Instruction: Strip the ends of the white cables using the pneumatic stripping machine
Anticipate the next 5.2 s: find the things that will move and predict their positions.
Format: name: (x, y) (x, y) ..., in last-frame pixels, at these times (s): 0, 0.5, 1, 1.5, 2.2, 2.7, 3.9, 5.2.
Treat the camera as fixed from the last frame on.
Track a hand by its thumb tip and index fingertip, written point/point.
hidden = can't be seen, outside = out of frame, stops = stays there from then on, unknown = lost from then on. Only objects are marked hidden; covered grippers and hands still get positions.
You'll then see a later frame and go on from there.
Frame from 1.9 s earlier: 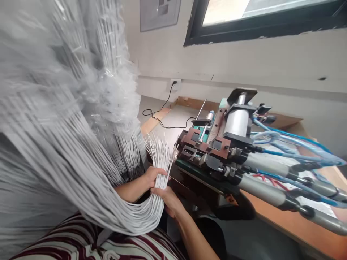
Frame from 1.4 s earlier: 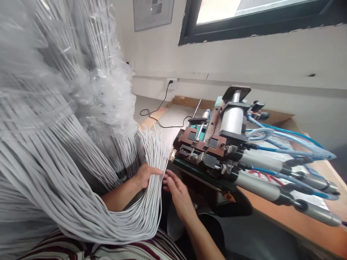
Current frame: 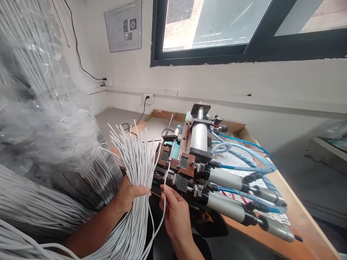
large bundle of white cables: (138, 217) (135, 224) (131, 229) (131, 228) (128, 233) (126, 237) (123, 246) (128, 208)
single white cable: (165, 195) (165, 201) (174, 206) (175, 212) (173, 222) (170, 235) hidden hidden
single white cable: hidden hidden (160, 198) (160, 201) (158, 210) (155, 224) (148, 222) (155, 200)
left hand: (150, 190)/(149, 182) (151, 194)/(151, 183) (145, 199)/(146, 189) (145, 199)/(144, 191) (142, 202)/(143, 193) (142, 198)/(141, 195) (143, 203)/(142, 193) (143, 175)/(142, 168)
right hand: (165, 186)/(162, 186) (164, 184)/(160, 186) (161, 193)/(157, 192) (158, 203)/(156, 209) (154, 215)/(151, 215) (152, 230)/(148, 229) (148, 228)/(145, 248) unknown

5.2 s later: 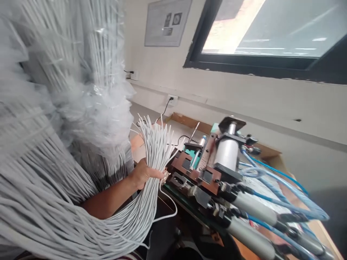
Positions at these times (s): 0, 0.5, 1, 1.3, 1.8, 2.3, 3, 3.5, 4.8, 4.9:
large bundle of white cables: (145, 204) (147, 191) (154, 188) (154, 185) (155, 185) (152, 189) (157, 197) (152, 234) (157, 209) (157, 210)
single white cable: (175, 205) (173, 191) (178, 195) (180, 192) (182, 193) (183, 197) (185, 210) (186, 258) (182, 203) (182, 203)
red-handled cutting pliers: hidden hidden hidden (204, 182) (202, 178) (203, 185) outside hidden hidden hidden
left hand: (165, 177)/(164, 169) (167, 166)/(167, 161) (179, 168)/(184, 159) (182, 167)/(185, 158) (184, 166)/(186, 157) (185, 168)/(188, 158) (180, 174)/(180, 165) (172, 195)/(171, 182) (171, 183)/(169, 179) (171, 183)/(169, 180)

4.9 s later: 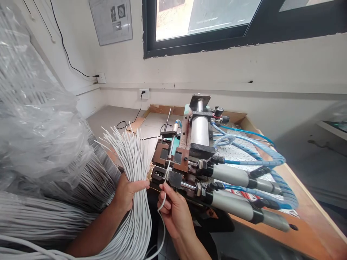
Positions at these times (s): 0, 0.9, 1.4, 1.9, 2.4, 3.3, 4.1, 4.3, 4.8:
large bundle of white cables: (139, 217) (135, 243) (134, 244) (134, 247) (138, 240) hidden (138, 236) stops
single white cable: (164, 199) (174, 196) (182, 212) (176, 202) hidden hidden hidden hidden hidden
single white cable: hidden (160, 181) (163, 201) (164, 194) hidden hidden hidden hidden hidden
small bunch of stripped white cables: hidden hidden hidden hidden (182, 210) (181, 204) (176, 203) (178, 209) (172, 203)
left hand: (149, 183)/(147, 180) (153, 216)/(153, 201) (145, 208)/(146, 203) (148, 211)/(146, 201) (149, 205)/(149, 196) unknown
right hand: (165, 182)/(159, 185) (155, 187)/(151, 189) (161, 199)/(156, 197) (158, 195)/(152, 196) (162, 196)/(159, 194) (163, 192)/(162, 191) (160, 190)/(157, 192) (162, 195)/(159, 195) (156, 196)/(152, 194)

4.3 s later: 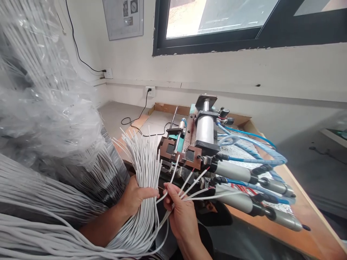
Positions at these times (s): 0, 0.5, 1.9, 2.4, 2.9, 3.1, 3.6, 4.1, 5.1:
large bundle of white cables: (144, 220) (144, 220) (147, 211) (147, 210) (143, 211) (142, 212) (143, 212) (145, 213) hidden
small bunch of stripped white cables: (183, 198) (177, 193) (181, 195) (185, 195) (182, 198) (183, 203) (180, 202) stops
left hand: (158, 193)/(158, 184) (158, 191)/(156, 183) (160, 179)/(158, 172) (159, 180)/(157, 169) unknown
right hand: (168, 185)/(165, 185) (162, 186)/(158, 184) (162, 186)/(160, 185) (170, 183)/(166, 184) (164, 188)/(161, 193) (170, 192)/(167, 193) (167, 193)/(162, 192) (167, 192)/(166, 194) (167, 190)/(165, 193)

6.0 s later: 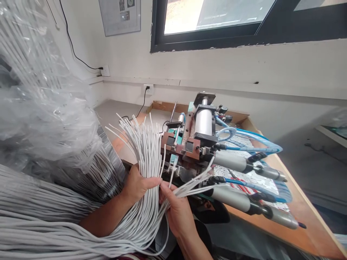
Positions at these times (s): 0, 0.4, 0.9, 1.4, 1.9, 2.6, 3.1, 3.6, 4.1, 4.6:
large bundle of white cables: (146, 212) (147, 216) (145, 216) (144, 212) (145, 208) (145, 214) (145, 215) (143, 216) (143, 218) (142, 215)
small bunch of stripped white cables: (180, 192) (182, 202) (180, 198) (183, 200) (185, 189) (185, 192) (182, 189) (185, 195) stops
left hand: (161, 180)/(157, 174) (160, 184)/(158, 180) (159, 183)/(155, 177) (159, 180)/(156, 171) (158, 176)/(156, 171) (160, 186)/(157, 180) (159, 186)/(157, 183) (157, 186)/(156, 181) (159, 183)/(156, 177) (158, 181)/(155, 173)
right hand: (164, 183)/(161, 185) (167, 191)/(164, 192) (166, 189)/(163, 189) (169, 189)/(167, 191) (169, 180)/(169, 185) (171, 180)/(170, 181) (168, 179)/(170, 179) (170, 184)/(171, 183) (169, 185)/(170, 184) (166, 186)/(165, 185)

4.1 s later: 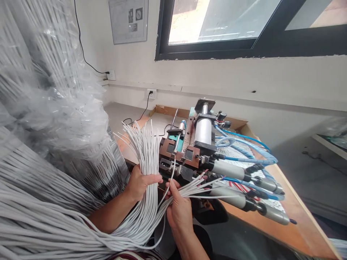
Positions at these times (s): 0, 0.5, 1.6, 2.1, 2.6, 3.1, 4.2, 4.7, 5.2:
large bundle of white cables: (147, 208) (146, 206) (140, 238) (138, 224) (138, 211) (138, 189) (149, 204) (150, 213) (150, 201)
small bunch of stripped white cables: (184, 191) (183, 191) (178, 232) hidden hidden hidden hidden hidden hidden
single white cable: hidden hidden (156, 225) (158, 236) (158, 214) (174, 193) (161, 198) hidden hidden
left hand: (162, 177)/(160, 172) (161, 175)/(158, 169) (155, 207)/(157, 204) (146, 207)/(147, 200) (149, 188)/(150, 189) (144, 168)/(144, 169) (163, 179)/(160, 173) (166, 196)/(164, 189) (164, 176)/(162, 171)
right hand: (171, 181)/(172, 181) (168, 182)/(167, 181) (158, 221)/(156, 233) unknown

